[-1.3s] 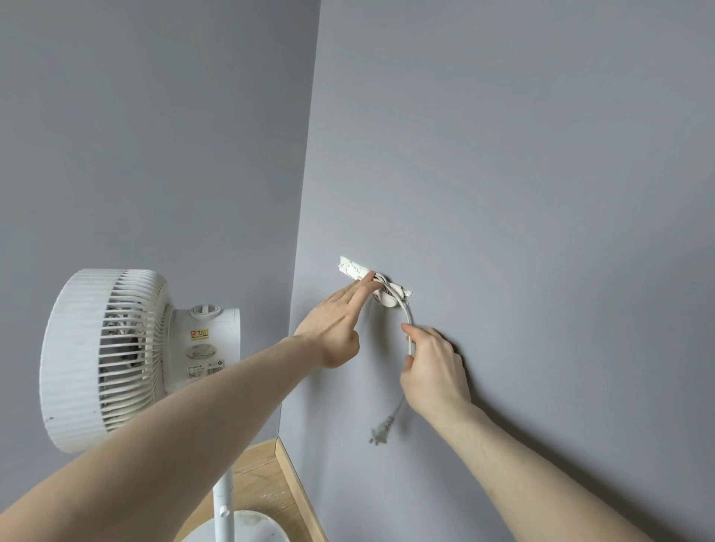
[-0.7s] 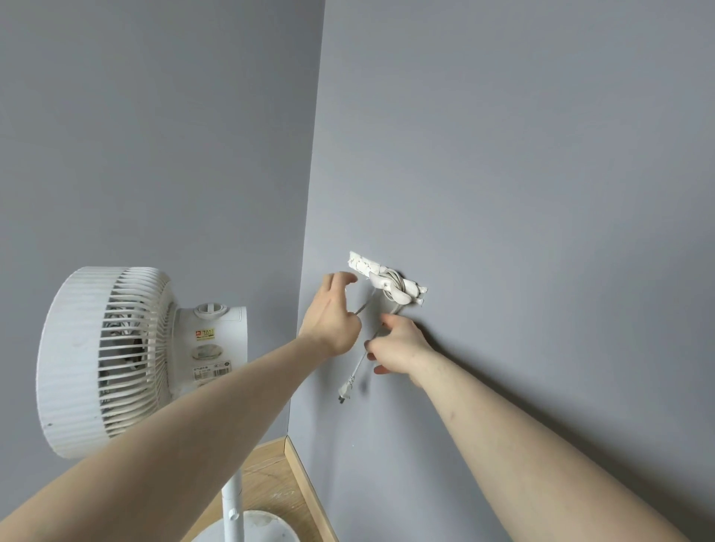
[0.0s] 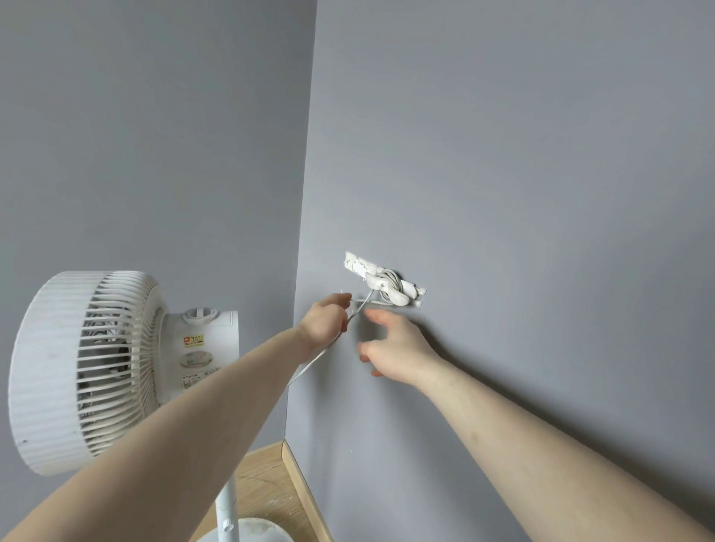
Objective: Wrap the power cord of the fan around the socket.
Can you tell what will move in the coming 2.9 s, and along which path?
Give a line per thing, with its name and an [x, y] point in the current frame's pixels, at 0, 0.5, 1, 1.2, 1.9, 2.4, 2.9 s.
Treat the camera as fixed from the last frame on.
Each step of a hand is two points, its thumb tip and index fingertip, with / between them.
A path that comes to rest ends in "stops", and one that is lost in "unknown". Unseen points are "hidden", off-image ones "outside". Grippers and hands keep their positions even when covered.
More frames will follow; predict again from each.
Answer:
white fan power cord with plug: [370, 300] [379, 279] [389, 279] [390, 282] [409, 292] stops
left hand: [339, 327]/[353, 302] [351, 275]/[367, 251] [363, 270]/[396, 253] [363, 278]/[398, 259] [366, 309]/[401, 315] [361, 309]/[397, 301] [352, 319]/[391, 274]
right hand: [368, 346]/[364, 308] [407, 325]/[395, 292] [415, 335]/[407, 286] [426, 338]/[429, 291] [426, 317]/[436, 303] [421, 301]/[430, 298] [436, 328]/[423, 309]

